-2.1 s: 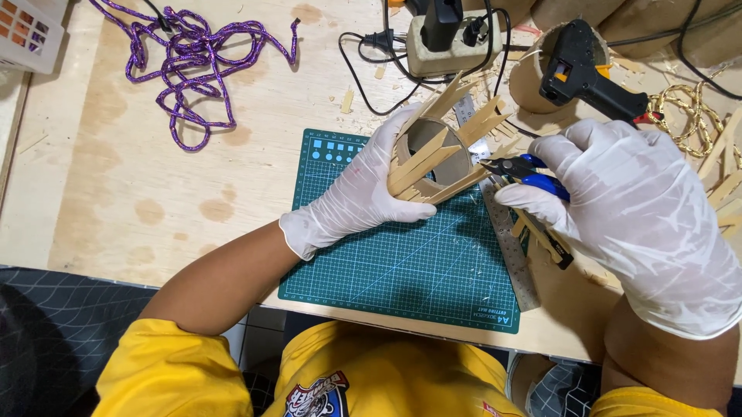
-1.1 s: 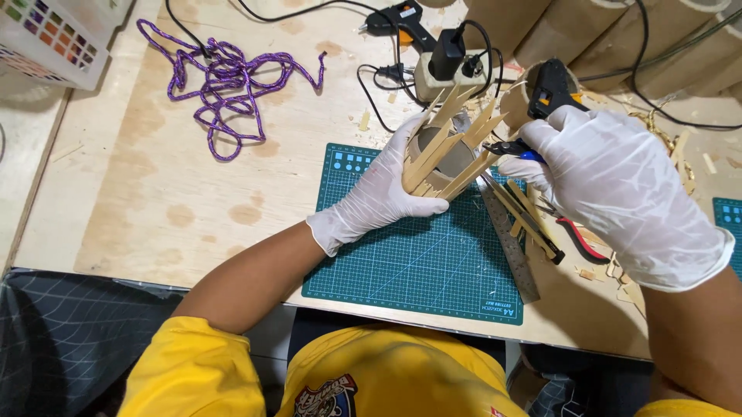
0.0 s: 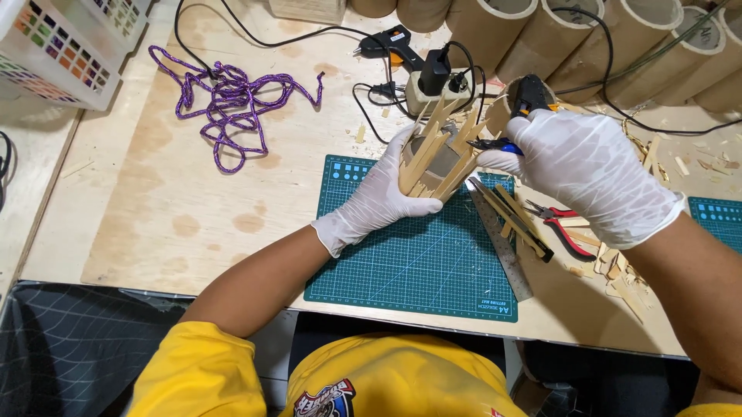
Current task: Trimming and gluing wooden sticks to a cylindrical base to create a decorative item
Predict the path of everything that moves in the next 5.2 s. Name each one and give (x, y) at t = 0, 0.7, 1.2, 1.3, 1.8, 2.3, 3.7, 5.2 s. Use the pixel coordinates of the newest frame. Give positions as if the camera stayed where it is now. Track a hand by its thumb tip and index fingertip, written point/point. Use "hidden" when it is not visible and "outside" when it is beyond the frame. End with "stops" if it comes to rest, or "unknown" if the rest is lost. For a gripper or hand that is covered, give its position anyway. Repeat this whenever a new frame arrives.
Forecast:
cardboard cylinder with wooden sticks: (438, 156) (440, 158) (442, 163) (442, 164) (444, 165) (445, 166) (448, 170) (449, 173)
blue-handled flush cutters: (504, 146) (526, 147) (524, 153) (521, 156) (521, 157) (521, 161) (523, 151) (527, 164)
left hand: (443, 205)/(418, 124) (444, 206)/(415, 122) (445, 209)/(425, 128) (445, 211)/(426, 130) (445, 213)/(431, 130) (445, 215)/(430, 133) (421, 176)/(426, 133) (448, 223)/(432, 140)
right hand: (510, 145)/(526, 135) (506, 166)/(542, 129) (506, 173)/(529, 126) (505, 176)/(520, 128) (506, 177)/(516, 126) (507, 178)/(509, 122) (502, 164)/(495, 125) (520, 185)/(520, 133)

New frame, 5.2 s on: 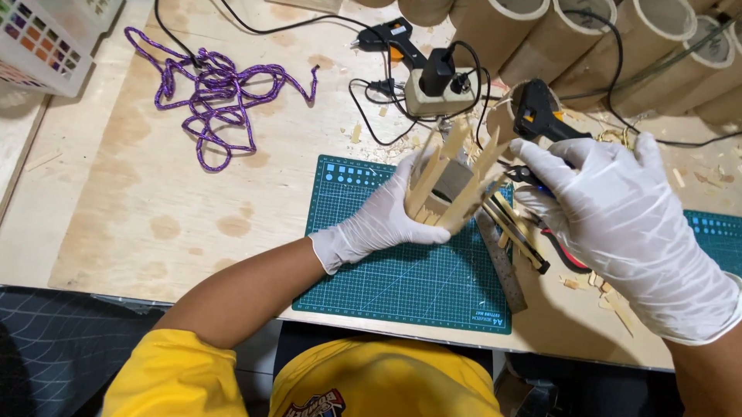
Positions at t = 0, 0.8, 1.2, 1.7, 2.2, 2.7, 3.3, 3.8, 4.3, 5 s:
cardboard cylinder with wooden sticks: (450, 183) (438, 170) (440, 172) (442, 175) (443, 172) (444, 176) (444, 182) stops
blue-handled flush cutters: (532, 177) (514, 180) (510, 181) (509, 181) (511, 166) (525, 175) (524, 182) stops
left hand: (448, 237)/(433, 146) (446, 222)/(416, 133) (446, 224)/(418, 135) (448, 228)/(422, 138) (445, 224)/(418, 135) (446, 230)/(426, 139) (446, 235)/(430, 146) stops
right hand: (524, 199)/(526, 145) (505, 203)/(542, 157) (497, 205)/(544, 177) (488, 200)/(551, 183) (487, 183)/(546, 164) (517, 194)/(532, 149) (559, 187)/(536, 157) (550, 190)/(537, 165) (550, 182)/(539, 168) (521, 189)/(543, 171)

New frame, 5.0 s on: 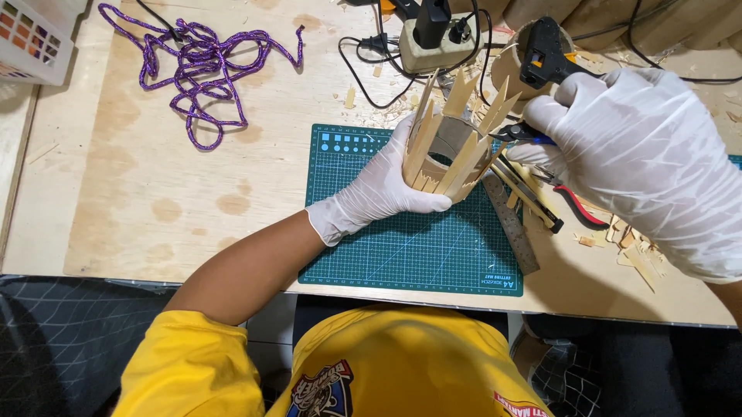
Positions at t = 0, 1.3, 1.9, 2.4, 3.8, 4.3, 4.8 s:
cardboard cylinder with wooden sticks: (449, 144) (441, 115) (437, 114) (430, 122) (445, 139) (414, 96) (411, 91)
blue-handled flush cutters: (531, 136) (564, 134) (503, 153) (484, 156) (500, 175) (488, 172) (484, 171)
left hand: (450, 202)/(431, 107) (431, 160)/(420, 95) (425, 154)/(437, 117) (435, 163)/(422, 108) (445, 196)/(452, 103) (433, 151)/(381, 62) (434, 138)/(378, 57)
right hand: (531, 140)/(555, 118) (554, 147)/(526, 117) (498, 160)/(488, 131) (490, 171)/(475, 132) (508, 186)/(494, 157) (495, 181)/(493, 168) (485, 197)/(470, 184)

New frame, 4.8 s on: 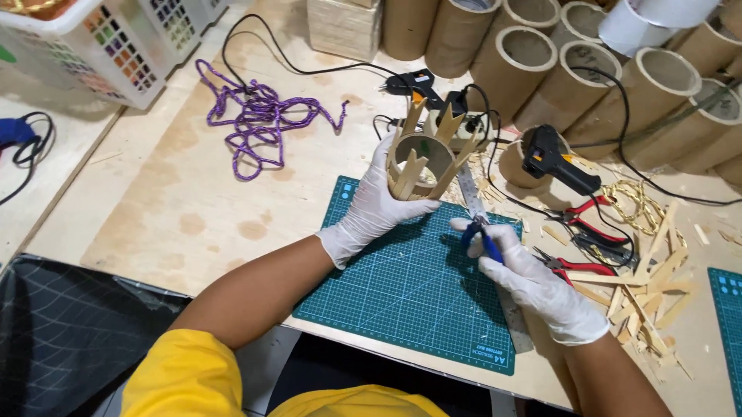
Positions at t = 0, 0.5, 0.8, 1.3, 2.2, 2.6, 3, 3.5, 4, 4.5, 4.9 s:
cardboard cylinder with wooden sticks: (424, 160) (428, 170) (431, 170) (432, 176) (438, 180) (440, 183) (439, 183) (439, 183) (440, 183) (439, 184) (437, 177)
blue-handled flush cutters: (480, 236) (511, 249) (507, 213) (526, 196) (507, 198) (508, 204) (509, 205) (509, 203) (511, 202) (508, 203) (507, 194)
left hand: (439, 201)/(402, 130) (439, 210)/(410, 140) (442, 217)/(417, 146) (439, 216)/(424, 154) (442, 222)/(419, 146) (443, 226)/(423, 148) (443, 226)/(423, 148) (444, 227)/(423, 149) (444, 227)/(422, 147) (444, 227)/(421, 148) (444, 222)/(417, 144)
right hand: (479, 259)/(467, 246) (519, 274)/(496, 254) (501, 247)/(493, 203) (528, 231)/(520, 189) (512, 231)/(503, 187) (514, 234)/(504, 194) (506, 239)/(520, 206) (510, 232)/(508, 175) (504, 226)/(508, 173) (506, 229)/(506, 176) (504, 215)/(507, 169)

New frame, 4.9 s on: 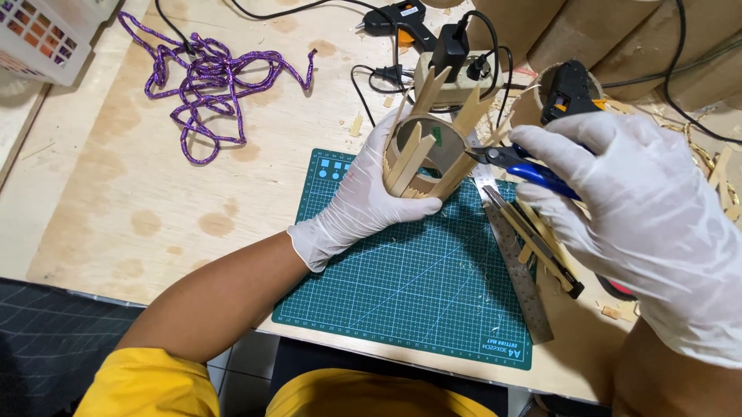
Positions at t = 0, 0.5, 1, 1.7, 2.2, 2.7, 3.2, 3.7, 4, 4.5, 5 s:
cardboard cylinder with wooden sticks: (430, 147) (423, 143) (420, 142) (418, 137) (419, 137) (416, 135) (413, 126) (415, 134) (424, 144) (428, 150) (431, 153)
blue-handled flush cutters: (523, 164) (507, 145) (507, 132) (503, 130) (505, 133) (505, 128) (495, 120) (524, 111) (521, 122) (515, 131) (519, 136)
left hand: (441, 205)/(403, 103) (435, 197)/(398, 104) (432, 197)/(389, 103) (431, 191)/(391, 104) (432, 192)/(387, 102) (429, 186)/(379, 102) (426, 179)/(377, 95) (429, 186)/(393, 104) (432, 192)/(406, 110) (433, 200)/(412, 116) (432, 204)/(414, 116)
right hand: (518, 193)/(522, 130) (540, 176)/(503, 120) (515, 160)/(540, 115) (495, 159)/(542, 116) (531, 148)/(547, 120) (487, 151)/(535, 106) (501, 115)/(531, 108) (517, 141)/(548, 89) (509, 146)/(532, 86) (503, 151)/(519, 100) (506, 161)/(507, 93)

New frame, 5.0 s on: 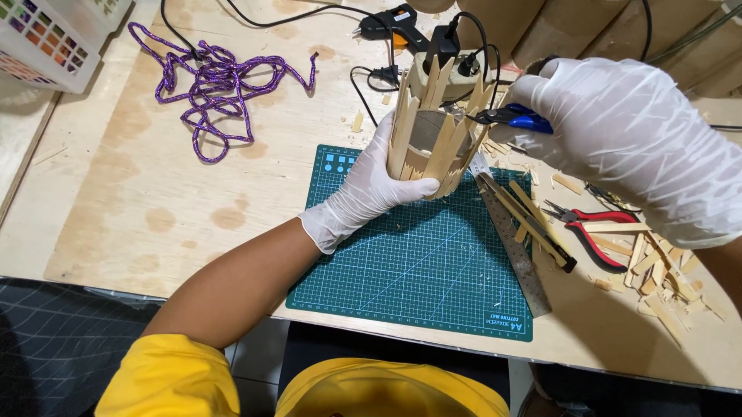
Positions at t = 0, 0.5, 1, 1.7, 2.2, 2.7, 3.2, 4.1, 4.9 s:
right hand: (503, 141)/(501, 79) (506, 144)/(516, 106) (492, 147)/(516, 107) (512, 145)/(537, 103) (521, 149)/(530, 102) (537, 112)/(532, 83) (493, 145)/(548, 102) (569, 115)/(544, 89) (561, 132)/(543, 104)

